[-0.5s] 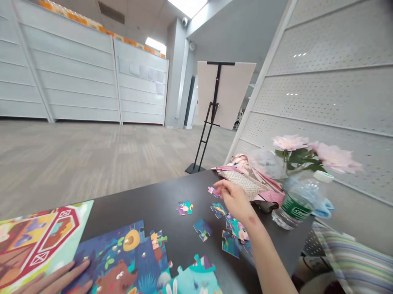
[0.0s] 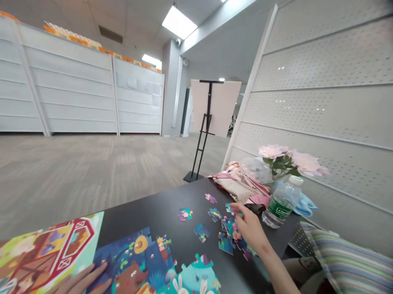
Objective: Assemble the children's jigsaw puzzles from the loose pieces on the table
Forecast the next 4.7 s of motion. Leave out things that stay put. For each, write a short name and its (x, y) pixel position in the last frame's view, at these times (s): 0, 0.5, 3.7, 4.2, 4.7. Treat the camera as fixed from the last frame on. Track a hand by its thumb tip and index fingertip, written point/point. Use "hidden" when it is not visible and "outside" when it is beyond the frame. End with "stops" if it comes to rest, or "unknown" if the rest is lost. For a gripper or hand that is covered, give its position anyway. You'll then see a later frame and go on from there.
teal puzzle piece with pink edge: (231, 209) (230, 223) (193, 246) stops
right hand: (233, 214)/(226, 207) (225, 228)/(223, 222) (251, 238)/(246, 228) (247, 216)/(237, 209) (229, 212)/(227, 208)

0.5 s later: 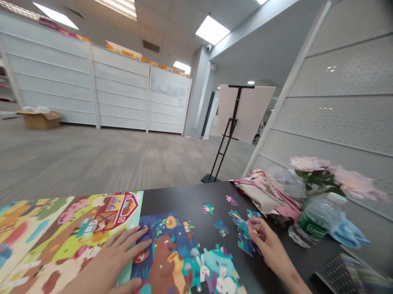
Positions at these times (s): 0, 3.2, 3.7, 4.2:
teal puzzle piece with pink edge: (251, 225) (213, 237) stops
right hand: (245, 228)/(244, 223) (273, 245)/(268, 235) (269, 224)/(259, 216) (251, 215)/(249, 211)

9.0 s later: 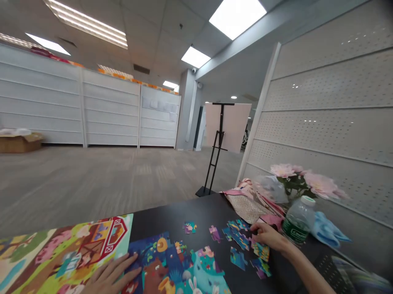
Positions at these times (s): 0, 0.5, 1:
pink puzzle piece: (254, 243) (258, 240) (262, 238)
yellow, green and blue puzzle piece: (262, 251) (249, 237) (251, 244)
right hand: (255, 238)/(251, 234) (247, 228)/(247, 226) (260, 235)/(254, 227)

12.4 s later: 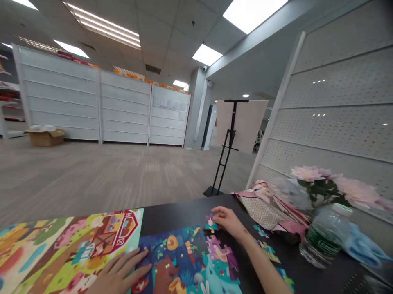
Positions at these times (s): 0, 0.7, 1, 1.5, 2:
teal, purple and white puzzle piece: (212, 222) outside outside outside outside
right hand: (211, 218)/(211, 214) outside outside outside outside

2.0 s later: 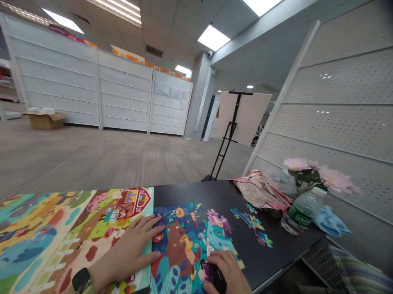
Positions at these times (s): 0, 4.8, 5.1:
teal, purple and white puzzle piece: (204, 269) (214, 255) (214, 255)
yellow, green and blue puzzle piece: (257, 223) (259, 223) (252, 237)
right hand: (207, 282)/(203, 264) (258, 224)/(258, 221) (256, 242)/(247, 234)

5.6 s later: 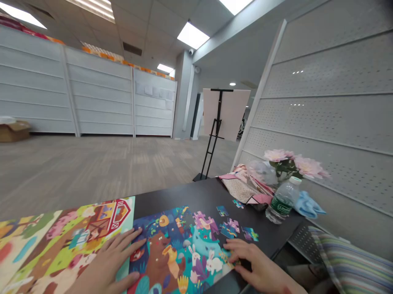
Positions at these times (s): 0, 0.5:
right hand: (238, 266)/(229, 263) (237, 263)/(229, 275)

